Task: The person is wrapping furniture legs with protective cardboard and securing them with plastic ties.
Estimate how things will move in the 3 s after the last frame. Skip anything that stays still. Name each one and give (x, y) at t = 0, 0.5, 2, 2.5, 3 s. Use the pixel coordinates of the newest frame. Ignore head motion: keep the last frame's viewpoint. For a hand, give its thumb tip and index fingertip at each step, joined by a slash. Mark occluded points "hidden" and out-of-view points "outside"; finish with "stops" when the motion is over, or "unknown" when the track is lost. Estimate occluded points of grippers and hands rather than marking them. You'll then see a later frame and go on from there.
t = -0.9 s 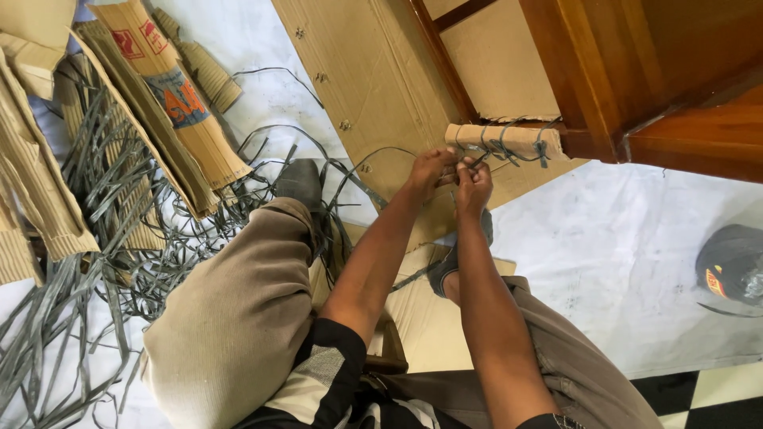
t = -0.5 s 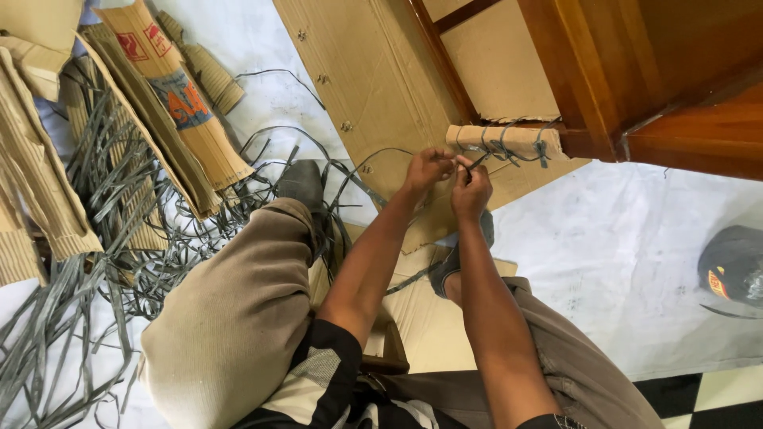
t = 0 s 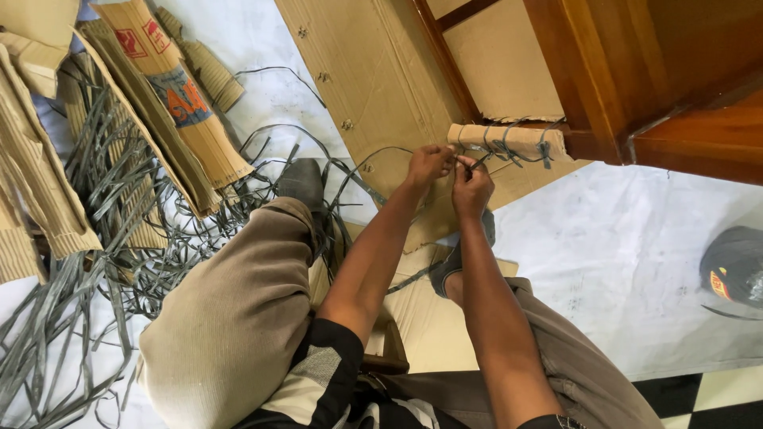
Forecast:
right hand: (459, 166)/(458, 158) (463, 156)/(467, 158) (462, 164)/(460, 158) (473, 162)/(484, 162) (471, 164)/(482, 164)

